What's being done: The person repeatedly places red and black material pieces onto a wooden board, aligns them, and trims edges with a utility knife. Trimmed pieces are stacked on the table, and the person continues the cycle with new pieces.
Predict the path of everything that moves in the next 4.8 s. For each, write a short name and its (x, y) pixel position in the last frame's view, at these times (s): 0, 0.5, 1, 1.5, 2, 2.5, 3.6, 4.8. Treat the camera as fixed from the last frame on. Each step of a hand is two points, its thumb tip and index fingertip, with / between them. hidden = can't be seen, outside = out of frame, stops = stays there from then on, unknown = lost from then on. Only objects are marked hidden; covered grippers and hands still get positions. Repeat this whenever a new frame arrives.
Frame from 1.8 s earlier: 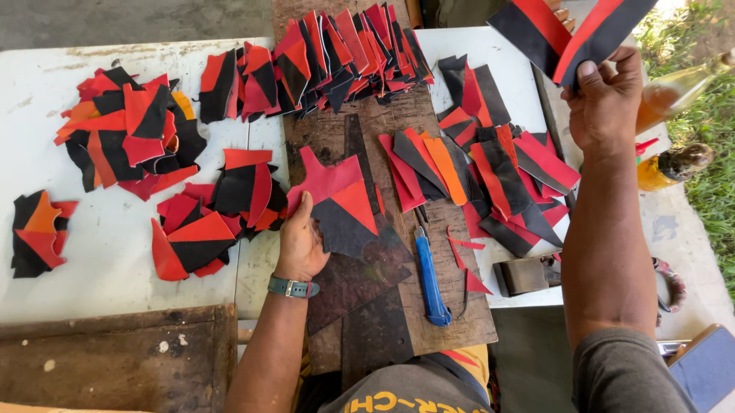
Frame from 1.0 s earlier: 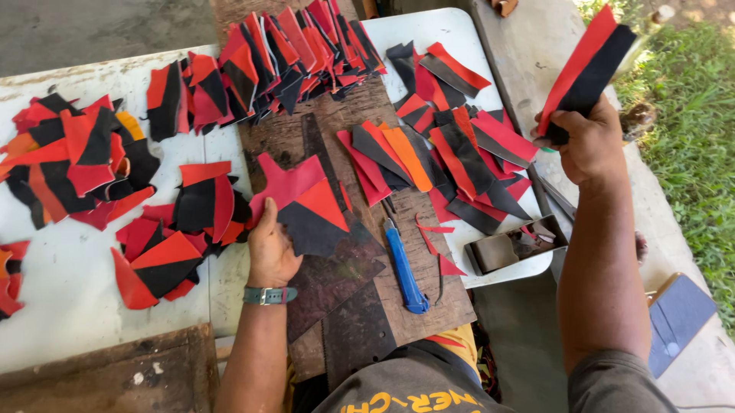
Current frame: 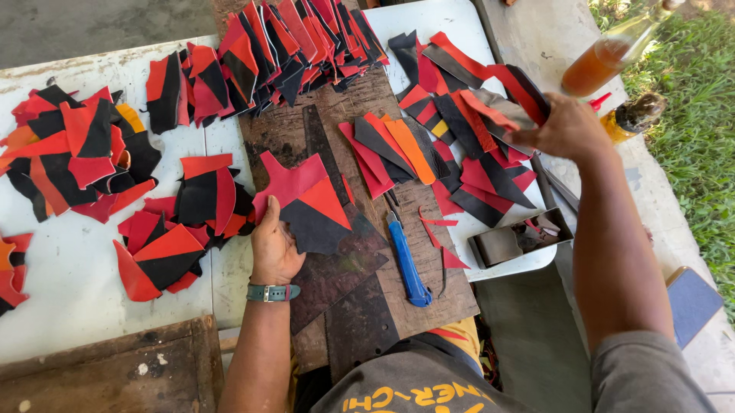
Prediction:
pink, red and black patchwork piece with tab: (303, 201) (294, 204) (307, 199) (307, 197) (344, 190) (331, 193) (344, 203) (329, 195)
red and black leather strip: (523, 92) (433, 108) (512, 97) (520, 105) (416, 177) (403, 177) (404, 201) (366, 194)
orange and black leather strip: (415, 149) (395, 126) (489, 119) (453, 164) stops
pink and black tapered leather piece: (388, 143) (395, 108) (420, 154) (392, 157) stops
left hand: (268, 200)/(291, 188) (263, 201)/(284, 195) (275, 194)/(297, 186) (275, 195)/(299, 185) (317, 188)/(327, 185) (308, 191)/(320, 185) (320, 198)/(332, 193) (343, 208)/(340, 191)
right hand: (504, 142)/(531, 111) (443, 126)/(444, 116) (500, 118)/(505, 108) (517, 126)/(495, 112) (414, 211)/(410, 189) (422, 208)/(412, 182) (401, 176)/(398, 162) (349, 178)/(343, 155)

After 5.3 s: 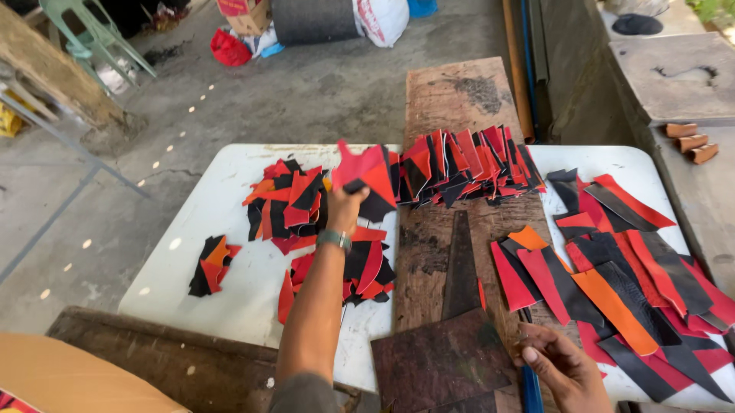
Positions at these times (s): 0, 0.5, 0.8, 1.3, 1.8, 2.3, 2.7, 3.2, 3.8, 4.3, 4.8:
pink, red and black patchwork piece with tab: (365, 178) (378, 175) (376, 191) stops
dark rectangular metal plate: (442, 365) (442, 365) (442, 365) (436, 358) (435, 351) (465, 305) (491, 284) (507, 284) (560, 294) stops
tapered saw blade: (462, 275) (462, 275) (462, 275) (462, 275) (462, 275) (462, 275) (462, 275) (462, 275) (462, 275) (470, 360) (518, 381)
black patchwork piece with red top and pink edge: (363, 258) (363, 258) (363, 258) (366, 254) (344, 253) (346, 260) (416, 241) (447, 264) (417, 294) (427, 307) (407, 293)
left hand: (371, 184)/(367, 178) (387, 180)/(359, 159) (346, 188)/(323, 177) (371, 253)/(349, 237) (341, 236)/(337, 219) (345, 226)/(343, 214) (403, 225)/(408, 218) (433, 249)/(441, 246) (403, 268)/(403, 264) (420, 298)/(410, 286) (399, 277)/(392, 270)
right hand: (529, 354)/(522, 333) (541, 396)/(540, 380) outside/(534, 397) (472, 371)/(488, 310) (465, 358)/(474, 296) (510, 309)/(515, 298) (545, 278)/(554, 265) (552, 275)/(563, 265) (608, 377)/(613, 368) outside outside

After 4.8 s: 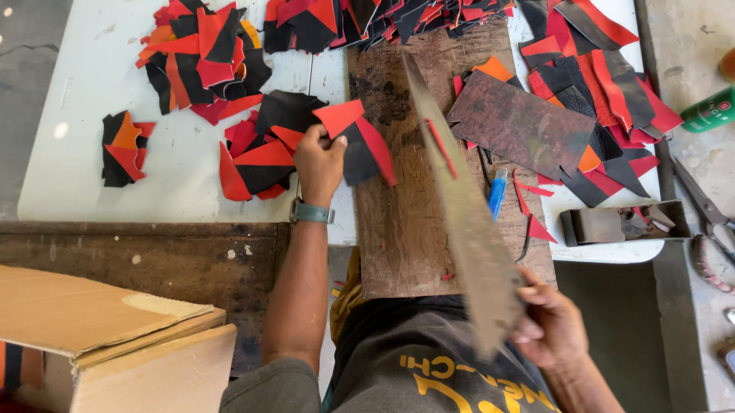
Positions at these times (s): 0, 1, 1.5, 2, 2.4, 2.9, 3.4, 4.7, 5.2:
tapered saw blade: (469, 218) (408, 207) (378, 229) (372, 231) (410, 218) (419, 215) stops
blue utility knife: (497, 195) (497, 195) (497, 195) (497, 195) (497, 195) (497, 195) (478, 219) (443, 145) (453, 179)
black patchwork piece with red top and pink edge: (358, 141) (425, 148) (418, 147) stops
left hand: (347, 136)/(339, 129) (376, 147)/(378, 115) (369, 130)/(372, 120) (358, 131)/(353, 108) (409, 160)/(400, 124) (411, 164)/(403, 127) (414, 174)/(401, 126) (431, 191)/(411, 118) (431, 193)/(413, 119)
right hand: (527, 295)/(503, 268) (441, 301)/(433, 284) (415, 329)/(407, 296) (424, 335)/(409, 298) (457, 314)/(460, 267) (467, 311)/(467, 275) (465, 224)/(504, 178) (438, 126)/(455, 125) (443, 157)/(465, 160)

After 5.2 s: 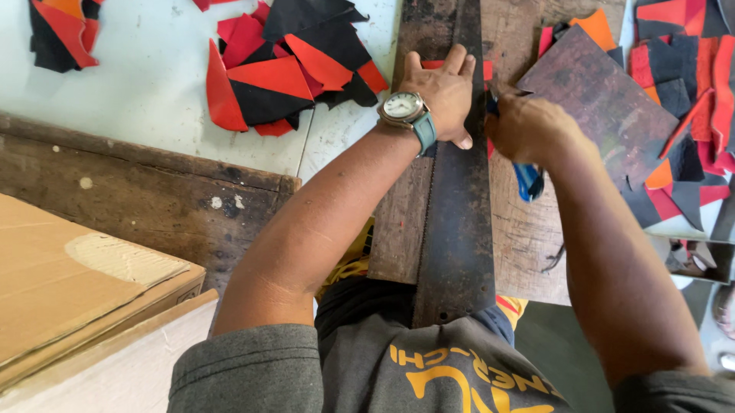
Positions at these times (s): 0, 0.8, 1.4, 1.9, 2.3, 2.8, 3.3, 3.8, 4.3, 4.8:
dark rectangular metal plate: (601, 109) (601, 109) (601, 109) (601, 109) (601, 109) (601, 109) (601, 109) (601, 109) (601, 109) (582, 88)
tapered saw blade: (459, 189) (467, 189) (471, 200) (471, 202) (460, 186) (478, 223) (571, 238) stops
blue utility knife: (519, 161) (522, 109) (517, 216) (525, 114) (513, 118) (518, 246) (525, 189) (552, 235) stops
black patchwork piece with red top and pink edge: (487, 103) (487, 103) (487, 103) (487, 103) (487, 103) (487, 103) (467, 99) (539, 14) (568, 126) (482, 86)
left hand: (460, 155)/(464, 55) (463, 149)/(464, 52) (463, 147)/(465, 50) (463, 141)/(464, 50) (465, 146)/(466, 58) (464, 139)/(465, 44) (424, 47)/(422, 44) outside (503, 96)/(509, 84) (438, 70)/(449, 59)
right hand: (486, 114)/(507, 123) (494, 59)/(512, 66) (488, 165)/(509, 168) (498, 60)/(515, 67) (483, 78)/(502, 82) (492, 208)/(511, 212) (505, 184)/(525, 171) (512, 131)/(566, 82) (539, 134)/(566, 102) (573, 164)/(632, 59)

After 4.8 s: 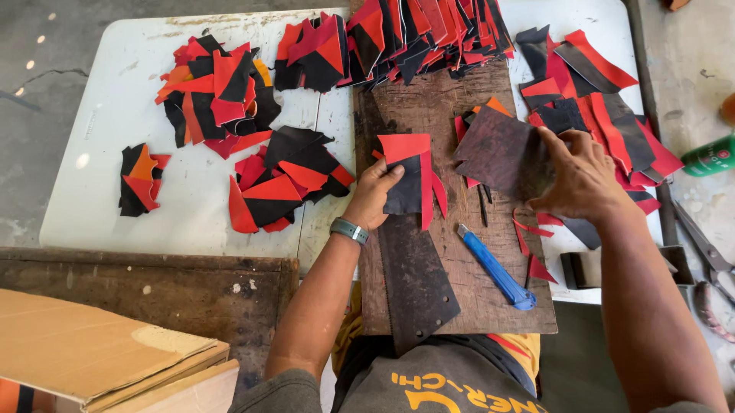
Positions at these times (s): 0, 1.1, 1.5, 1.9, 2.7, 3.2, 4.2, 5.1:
dark rectangular metal plate: (511, 155) (400, 230) (424, 244) stops
black patchwork piece with red top and pink edge: (408, 176) (310, 122) (413, 173) (450, 187) stops
orange and black leather strip: (585, 194) (585, 194) (585, 194) (585, 194) (696, 117) (644, 132) stops
pink and black tapered leather piece: hidden (521, 157) (521, 157) (521, 157) (521, 157) (521, 157) (627, 120) (591, 172)
left hand: (400, 165)/(408, 156) (274, 122)/(286, 113) (388, 166)/(396, 159) (429, 177)/(440, 171) (423, 176)/(433, 171) stops
right hand: (531, 212)/(543, 127) (431, 279)/(409, 212) (520, 252)/(514, 229) (605, 203)/(630, 179) (720, 166)/(723, 150) (564, 183)/(565, 148) (648, 152)/(646, 130) (643, 127)/(661, 112)

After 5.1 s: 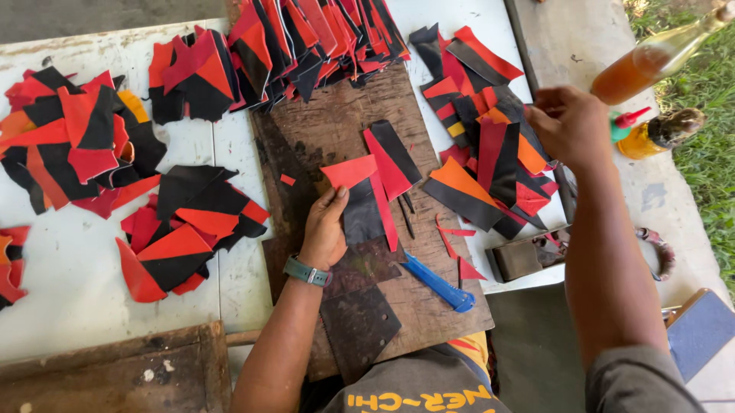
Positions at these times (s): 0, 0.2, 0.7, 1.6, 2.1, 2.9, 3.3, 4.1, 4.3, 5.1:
black patchwork piece with red top and pink edge: (362, 201) (358, 202) (357, 208) (361, 193) (358, 188) (352, 190) (344, 190) (359, 208) (358, 210) (375, 210)
red, black and yellow striped piece: (448, 110) (448, 110) (448, 110) (504, 89) (510, 143) stops
pink and red striped piece with black ends: hidden hidden hidden hidden (418, 104) (399, 183) (401, 173) (403, 206) stops
left hand: (343, 188)/(353, 185) (337, 192)/(348, 188) (337, 198)/(347, 191) (341, 182)/(350, 176) (338, 176)/(348, 168) (331, 180)/(341, 172) (323, 180)/(330, 174) (337, 196)/(347, 188) (335, 199)/(345, 189) (376, 205)/(372, 185)
right hand: (528, 113)/(540, 96) (480, 103)/(504, 63) (455, 94)/(476, 86) (527, 65)/(517, 62) (439, 105)/(446, 93) (404, 204)/(393, 186) (410, 201)/(404, 186) (410, 180)/(401, 175) (410, 181)/(398, 174) (394, 168)/(369, 176)

